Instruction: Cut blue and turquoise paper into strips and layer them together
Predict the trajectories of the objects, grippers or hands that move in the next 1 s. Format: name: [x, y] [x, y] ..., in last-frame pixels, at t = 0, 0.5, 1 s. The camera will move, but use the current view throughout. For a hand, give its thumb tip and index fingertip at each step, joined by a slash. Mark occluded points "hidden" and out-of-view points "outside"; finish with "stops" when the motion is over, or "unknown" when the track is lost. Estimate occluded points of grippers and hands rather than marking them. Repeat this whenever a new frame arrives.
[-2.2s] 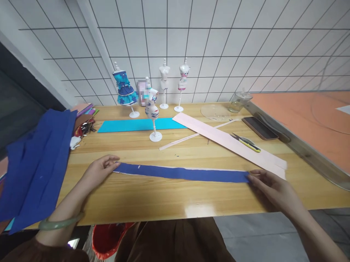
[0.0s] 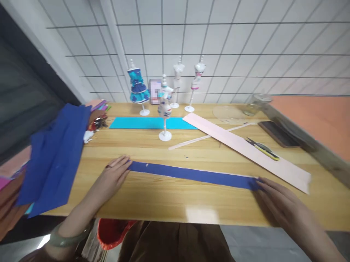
left hand: [130, 172]/[135, 162] [143, 183]/[147, 165] [143, 182]/[146, 166]
right hand: [265, 199]/[256, 185] [265, 184]/[265, 175] [266, 183]/[261, 180]

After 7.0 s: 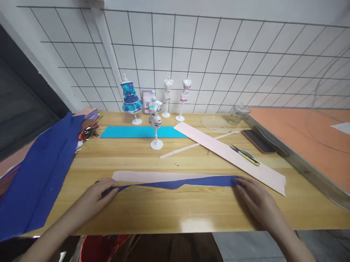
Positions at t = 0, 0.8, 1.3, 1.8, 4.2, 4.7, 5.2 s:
left hand: [119, 189]/[123, 189] [121, 175]/[124, 170] [121, 175]/[124, 169] [122, 174]/[123, 170] [125, 160]/[124, 152] [129, 136]/[132, 138] [107, 128]/[110, 130]
right hand: [239, 189]/[234, 181] [243, 183]/[243, 178] [239, 186]/[236, 174] [232, 181]/[232, 172] unknown

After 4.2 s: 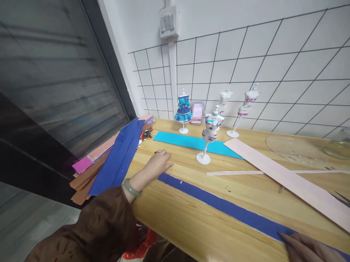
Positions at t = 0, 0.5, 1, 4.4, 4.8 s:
turquoise paper sheet: [194, 143] [193, 142] [186, 139] [152, 162] [152, 162]
wide pale pink paper sheet: [284, 177] [284, 177] [284, 177] [119, 212] [116, 139]
left hand: [172, 164]/[172, 156] [176, 143]/[178, 145] [161, 132]/[162, 134] [87, 201]/[87, 201] [109, 145]/[114, 142]

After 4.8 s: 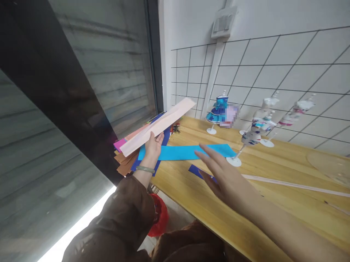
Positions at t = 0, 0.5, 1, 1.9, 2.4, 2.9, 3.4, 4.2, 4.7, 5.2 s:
dark blue paper strip: [195, 171] [195, 171] [195, 171] [195, 171] [195, 171] [195, 171] [315, 192] [258, 201] [271, 201] [266, 196]
turquoise paper sheet: [186, 153] [186, 153] [192, 151] [223, 175] [253, 198] [282, 245] [265, 232] stops
wide pale pink paper sheet: [159, 127] [160, 142] stops
left hand: [152, 131]/[154, 129] [203, 165]/[204, 164] [199, 158]/[196, 154] unknown
right hand: [206, 170]/[195, 152] outside outside outside outside/[327, 257] outside outside unknown

